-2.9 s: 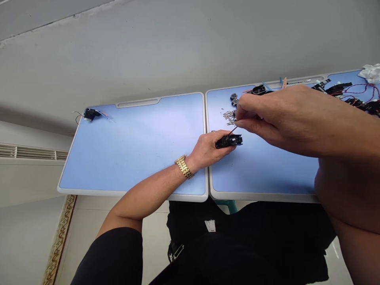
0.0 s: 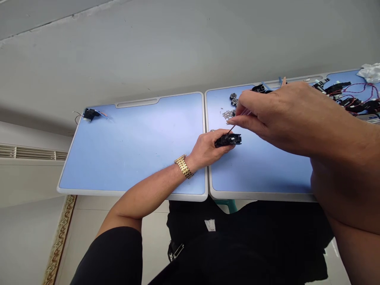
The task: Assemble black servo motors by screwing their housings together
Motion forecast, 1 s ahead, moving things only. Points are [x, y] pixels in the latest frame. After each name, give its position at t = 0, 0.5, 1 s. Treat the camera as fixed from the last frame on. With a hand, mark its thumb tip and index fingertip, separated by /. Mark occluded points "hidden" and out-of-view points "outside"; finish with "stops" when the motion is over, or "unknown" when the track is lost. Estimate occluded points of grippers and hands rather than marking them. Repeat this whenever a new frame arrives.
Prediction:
left hand: [232, 146]/[234, 135] [229, 141]/[230, 131] [227, 139]/[227, 129]
right hand: [233, 122]/[247, 119] [231, 116]/[243, 116] [231, 113]/[240, 114]

